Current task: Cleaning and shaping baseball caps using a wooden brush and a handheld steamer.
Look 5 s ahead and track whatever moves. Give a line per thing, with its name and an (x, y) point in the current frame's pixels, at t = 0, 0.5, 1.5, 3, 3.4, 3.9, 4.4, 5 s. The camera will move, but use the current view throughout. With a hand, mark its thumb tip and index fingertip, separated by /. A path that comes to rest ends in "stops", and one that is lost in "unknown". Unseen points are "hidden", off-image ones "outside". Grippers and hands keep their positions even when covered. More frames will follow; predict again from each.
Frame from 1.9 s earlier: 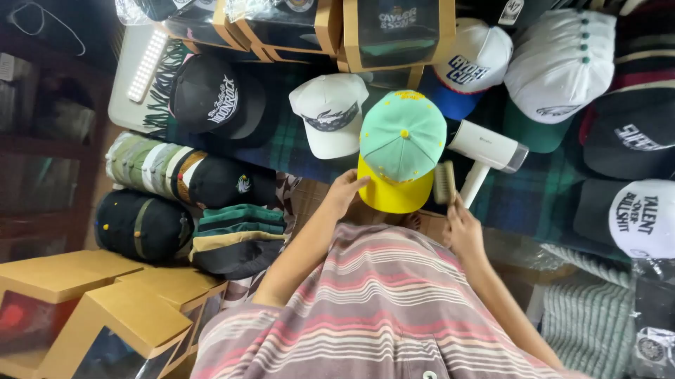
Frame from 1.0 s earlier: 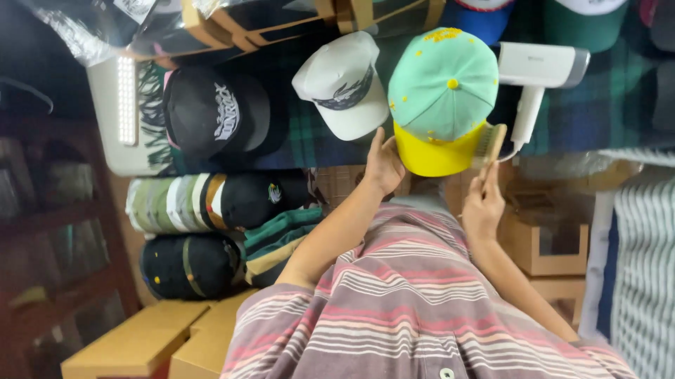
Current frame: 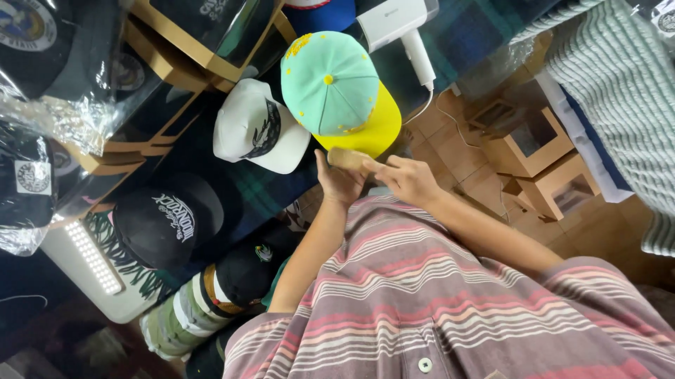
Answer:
wooden brush: (356, 163) (392, 117) (455, 90) (387, 69) (349, 155) (389, 96) (386, 68) (331, 104)
left hand: (315, 150)/(349, 143) (349, 147)/(349, 141) (302, 155)/(331, 142) (331, 150)/(341, 138) (305, 157)/(337, 146) (318, 159)/(338, 149) (343, 145)/(338, 142) (337, 149)/(335, 145)
right hand: (380, 172)/(375, 174) (401, 152)/(401, 123) (461, 126)/(460, 100) (394, 99)/(396, 73) (373, 169)/(367, 164) (393, 137)/(397, 113) (395, 100)/(394, 75) (375, 113)/(354, 107)

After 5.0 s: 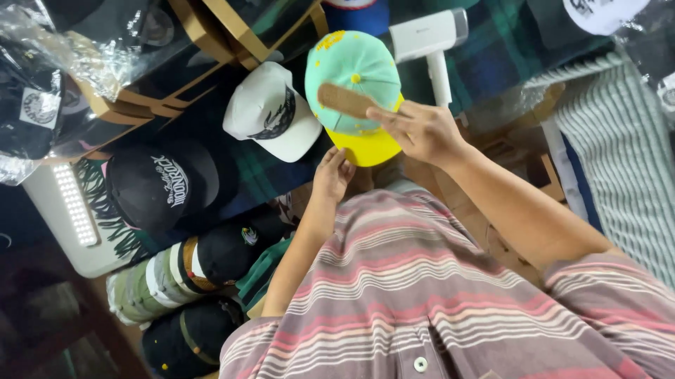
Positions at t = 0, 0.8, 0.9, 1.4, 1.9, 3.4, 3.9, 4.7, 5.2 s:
wooden brush: (351, 103) (311, 38) (325, 130) (303, 46) (413, 87) (329, 149) (418, 104) (342, 38) (346, 145)
left hand: (344, 150)/(343, 145) (346, 144)/(345, 141) (346, 146)/(344, 142) (343, 144)/(343, 145) (346, 133)/(348, 133) (314, 145)/(345, 135) (320, 149)/(350, 142) (331, 146)/(351, 130) (322, 164)/(344, 133)
right hand: (391, 121)/(372, 110) (351, 24)/(320, 36) (356, 103)/(363, 102) (316, 32)/(302, 35) (429, 111)/(424, 94) (354, 167)/(342, 160) (426, 134)/(428, 113) (383, 39)/(360, 29) (348, 124)/(349, 113)

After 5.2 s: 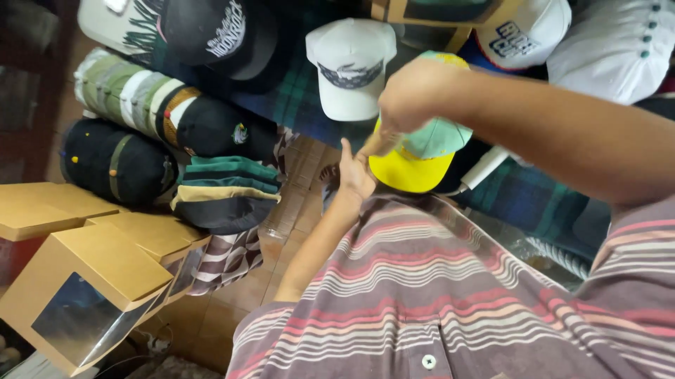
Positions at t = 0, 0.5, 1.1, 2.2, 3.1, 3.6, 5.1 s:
wooden brush: (378, 142) (437, 96) (491, 54) (516, 118) (474, 155) (404, 165) (544, 181)
left hand: (344, 138)/(382, 134) (337, 140)/(378, 134) (389, 145)/(389, 139) (395, 144)/(389, 148) (374, 156)/(377, 152) (357, 126)/(380, 148) (380, 148)/(379, 138)
right hand: (395, 129)/(403, 122) (382, 105)/(384, 101) (514, 82)/(507, 68) (485, 182)/(496, 161) (429, 203)/(447, 188) (388, 211)/(390, 195) (509, 196)/(511, 204)

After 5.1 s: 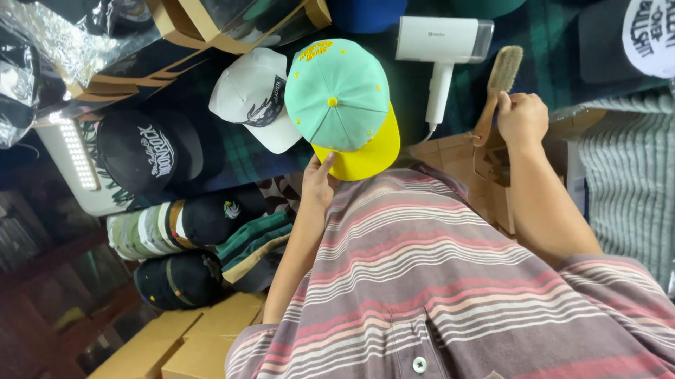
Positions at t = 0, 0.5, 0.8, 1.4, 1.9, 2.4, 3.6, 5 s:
wooden brush: (499, 84) (487, 101) stops
white handheld steamer: (444, 44) (452, 39) (474, 34) (400, 46) (349, 40) (306, 38) (379, 8) (399, 48)
left hand: (335, 153)/(330, 142) (341, 152)/(328, 138) (323, 145)/(301, 128) (322, 103)/(307, 79) (340, 104)/(302, 76) (353, 109)/(283, 81) (354, 126)/(285, 83) (352, 127)/(286, 84)
right hand: (498, 94)/(508, 99) (435, 90)/(459, 76) (459, 89)/(472, 62) (438, 95)/(446, 47) (412, 61)/(398, 13) (373, 37)/outside (426, 45)/(413, 2) (426, 93)/(428, 51)

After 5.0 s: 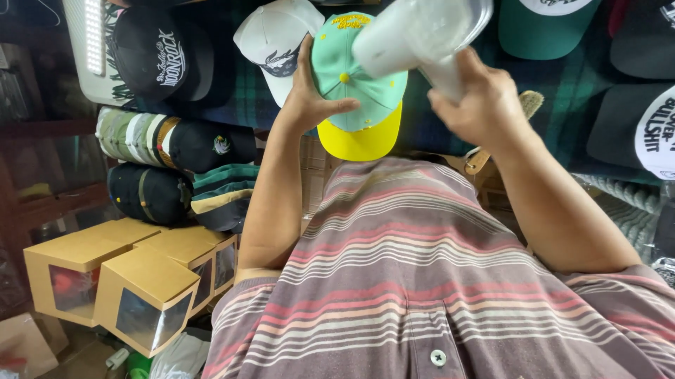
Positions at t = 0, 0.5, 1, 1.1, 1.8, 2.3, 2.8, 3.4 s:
white handheld steamer: (422, 36) (466, 54) (418, 76) (452, 76) (414, 108) (431, 151) (396, 147) (386, 179)
left hand: (357, 102)/(311, 35) (358, 102)/(310, 34) (349, 115)/(306, 34) (351, 116)/(307, 34) (332, 124)/(303, 41) (316, 128)/(306, 66) (325, 131)/(329, 110) (325, 135)/(330, 127)
right hand: (435, 93)/(452, 53) (457, 108)/(462, 91) (413, 138)/(436, 108) (433, 134)/(451, 111) (394, 156)/(414, 147) (395, 174)/(407, 170) (361, 170)/(367, 176) (353, 182)/(361, 181)

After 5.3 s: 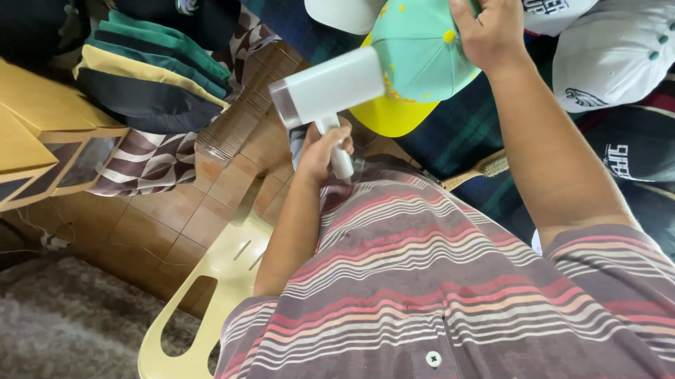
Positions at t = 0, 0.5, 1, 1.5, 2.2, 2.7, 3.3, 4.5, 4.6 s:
white handheld steamer: (328, 89) (331, 78) (337, 88) (377, 66) outside outside outside outside outside
left hand: (348, 131)/(347, 129) (349, 116)/(344, 107) (357, 126)/(351, 118) (381, 112)/(371, 104) (397, 57)/(391, 5) outside outside outside outside

